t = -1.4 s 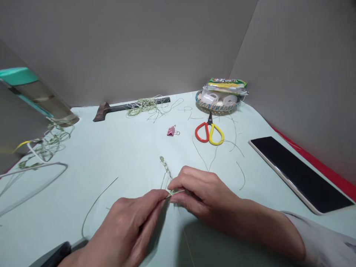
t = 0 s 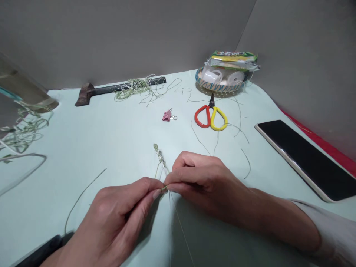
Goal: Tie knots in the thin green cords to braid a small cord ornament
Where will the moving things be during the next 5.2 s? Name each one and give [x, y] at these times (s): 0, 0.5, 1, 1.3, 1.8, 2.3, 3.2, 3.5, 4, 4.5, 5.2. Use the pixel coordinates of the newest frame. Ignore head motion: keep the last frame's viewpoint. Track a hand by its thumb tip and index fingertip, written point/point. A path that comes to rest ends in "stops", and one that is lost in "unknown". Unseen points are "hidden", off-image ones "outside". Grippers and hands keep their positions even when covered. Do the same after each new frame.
green and white braided cord ornament: [162, 162] [160, 165] [161, 164] [161, 163] [162, 163] [159, 164] [157, 167] [157, 166] [160, 161] stops
left hand: [158, 194]/[164, 205] [161, 197]/[165, 207] [167, 192]/[171, 196] [155, 196]/[169, 195] unknown
right hand: [170, 185]/[169, 195] [184, 213]/[170, 220] [172, 229]/[184, 251] [174, 259]/[184, 248] outside/[174, 259] [162, 262]/outside [143, 134]/[142, 136] [169, 168]/[159, 170] [159, 193]/[165, 202] [171, 191]/[157, 199] [171, 191]/[163, 199]

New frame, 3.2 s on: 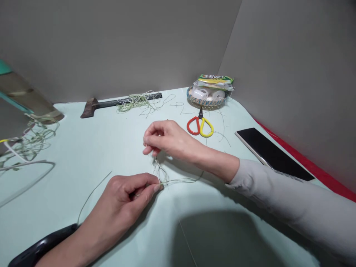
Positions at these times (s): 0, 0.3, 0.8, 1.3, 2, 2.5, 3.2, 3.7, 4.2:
left hand: [161, 185]/[161, 199] [160, 182]/[161, 197] [161, 183]/[162, 196] [159, 182]/[165, 185] [157, 188]/[162, 188] [158, 183]/[165, 184] [157, 186]/[167, 177] [159, 183]/[159, 182] [156, 178]/[152, 181]
right hand: [148, 139]/[147, 141] [168, 164]/[161, 165] [160, 184]/[165, 192] [169, 184]/[159, 190] [169, 184]/[163, 193] [164, 177]/[180, 191] [167, 183]/[165, 191] [166, 178]/[165, 185] [170, 179]/[167, 184]

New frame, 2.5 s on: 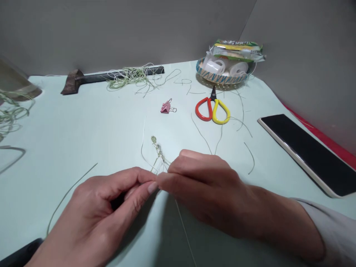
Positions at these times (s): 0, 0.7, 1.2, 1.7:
left hand: [154, 185]/[164, 184] [153, 189]/[167, 176] [156, 185]/[156, 182] [152, 177]/[147, 180]
right hand: [163, 179]/[187, 201] [167, 185]/[164, 197] [166, 179]/[165, 190] [172, 180]/[168, 188]

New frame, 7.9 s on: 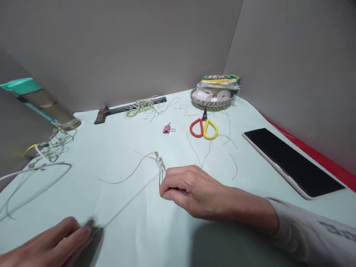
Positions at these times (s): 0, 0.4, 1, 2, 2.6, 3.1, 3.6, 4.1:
green and white braided cord ornament: [161, 166] [161, 165] [158, 166] [158, 168] [157, 167] [157, 167] [154, 168] [154, 168]
right hand: [166, 191]/[164, 203] [164, 191]/[161, 202] [161, 190]/[160, 201] [177, 169]/[178, 178] [177, 194]/[179, 196] [175, 222]/[166, 229] [164, 162]/[166, 159] [164, 192]/[151, 192]

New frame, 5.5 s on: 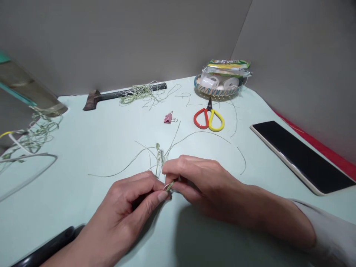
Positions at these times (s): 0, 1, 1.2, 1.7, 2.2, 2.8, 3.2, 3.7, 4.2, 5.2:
left hand: [166, 191]/[167, 209] [166, 191]/[167, 210] [167, 191]/[169, 208] [163, 190]/[163, 203] [165, 184]/[163, 195] [163, 188]/[162, 209] [166, 189]/[166, 209] [156, 188]/[161, 183] [154, 193]/[153, 218] [158, 197]/[163, 210]
right hand: [174, 181]/[167, 185] [193, 164]/[183, 171] [192, 162]/[182, 170] [193, 164]/[191, 174] [193, 169]/[189, 176] [199, 154]/[207, 162] [200, 148]/[206, 154] [205, 128]/[209, 134] [176, 103]/[180, 101] [226, 176]/[230, 188]

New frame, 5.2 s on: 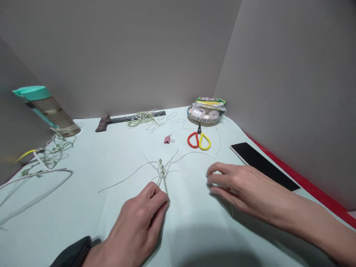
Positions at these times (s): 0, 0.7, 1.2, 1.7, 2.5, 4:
left hand: [163, 200]/[167, 213] [146, 179]/[157, 174] [156, 160]/[161, 162] [154, 162]/[161, 164] [156, 169]/[157, 174] [117, 243]/[105, 266]
right hand: [211, 181]/[214, 190] [173, 163]/[172, 169] [173, 162]/[172, 167] [173, 163]/[172, 169] [176, 165]/[175, 169] [233, 239]/outside

